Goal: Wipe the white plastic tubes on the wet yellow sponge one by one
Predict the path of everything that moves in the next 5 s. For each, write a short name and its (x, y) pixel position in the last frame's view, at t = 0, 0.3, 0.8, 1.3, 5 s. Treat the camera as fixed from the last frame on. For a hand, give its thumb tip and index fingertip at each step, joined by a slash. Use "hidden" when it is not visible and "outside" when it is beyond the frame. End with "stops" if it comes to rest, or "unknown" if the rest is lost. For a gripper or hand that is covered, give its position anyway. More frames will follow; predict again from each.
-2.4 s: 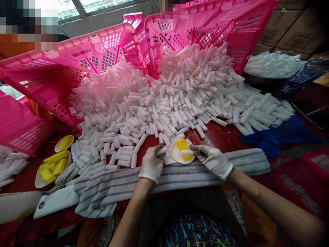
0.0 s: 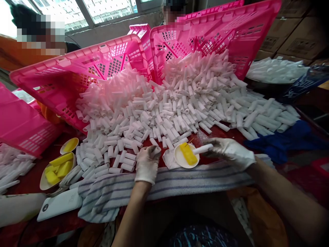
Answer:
white plastic tube: (203, 149) (191, 150) (193, 155) (193, 157) hidden
white plastic tube: (155, 152) (165, 151) (166, 151) (168, 153) hidden
left hand: (157, 151)/(154, 147) (169, 151)/(166, 147) (170, 149)/(167, 147) (172, 153)/(170, 150) unknown
right hand: (205, 145)/(202, 140) (193, 148)/(192, 146) (197, 157)/(194, 151) (197, 158)/(193, 151) unknown

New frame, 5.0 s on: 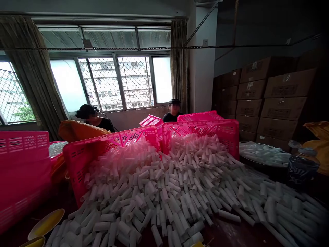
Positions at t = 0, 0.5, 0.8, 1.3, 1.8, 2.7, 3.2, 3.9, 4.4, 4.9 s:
white plastic tube: (229, 216) (229, 216) (229, 216) (229, 216) (229, 216) (229, 216) (229, 216) outside outside outside

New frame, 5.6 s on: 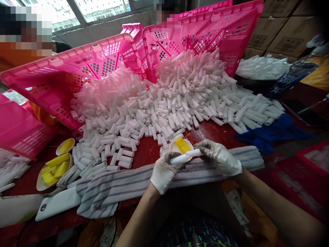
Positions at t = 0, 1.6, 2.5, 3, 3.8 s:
white plastic tube: hidden (201, 134) (189, 143) (187, 146) (189, 152)
left hand: (188, 163)/(181, 156) (153, 142)/(156, 136) (153, 148)/(152, 144) (150, 140)/(148, 135) (143, 144)/(146, 136)
right hand: (197, 148)/(196, 149) (201, 133)/(199, 131) (191, 140)/(186, 138) (191, 147)/(187, 142) (193, 152)/(190, 146)

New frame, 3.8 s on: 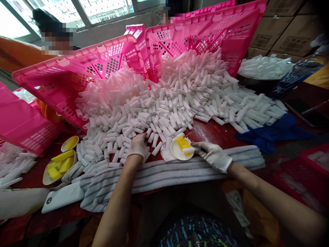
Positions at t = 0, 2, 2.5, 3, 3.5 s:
white plastic tube: hidden hidden (175, 140) (185, 143) (188, 148)
white plastic tube: hidden (146, 148) (155, 148) (165, 149) (168, 151)
left hand: (145, 143)/(147, 135) (149, 156)/(150, 151) unknown
right hand: (193, 150)/(191, 145) (162, 146)/(162, 150) (177, 140)/(173, 134) (186, 141)/(187, 142) (192, 149)/(190, 146)

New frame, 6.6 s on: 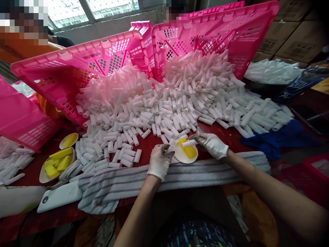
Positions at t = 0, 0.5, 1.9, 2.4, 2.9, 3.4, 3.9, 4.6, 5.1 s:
white plastic tube: (190, 143) (191, 148) (202, 171) hidden hidden hidden hidden hidden hidden
white plastic tube: (170, 149) (168, 151) (194, 172) hidden hidden hidden hidden hidden hidden
white plastic tube: (206, 121) (206, 121) (206, 121) (206, 121) (207, 132) (208, 142) (202, 144) (191, 149) (195, 154)
white plastic tube: hidden hidden hidden hidden (156, 150) (160, 150) (169, 146) (171, 151) (170, 153)
left hand: (172, 151)/(169, 147) (173, 152)/(168, 148) (195, 159)/(192, 175) (161, 156)/(157, 150) (156, 151)/(155, 149) (159, 153)/(161, 148) (169, 150)/(165, 146) (175, 153)/(173, 148) (175, 155)/(172, 149)
right hand: (193, 138)/(190, 140) (195, 148)/(193, 144) (200, 167)/(202, 170) unknown

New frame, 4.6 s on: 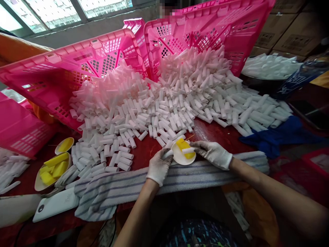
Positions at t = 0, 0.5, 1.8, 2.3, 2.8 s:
striped grey towel: (172, 177) (172, 177) (174, 178) (154, 175) (161, 173)
left hand: (173, 155)/(171, 149) (173, 157)/(169, 151) (179, 179)/(179, 171) (182, 168)/(179, 160) (156, 144)/(157, 139)
right hand: (194, 150)/(190, 145) (195, 157)/(195, 153) (260, 166)/(266, 159) (238, 140)/(240, 140) (161, 114)/(164, 111)

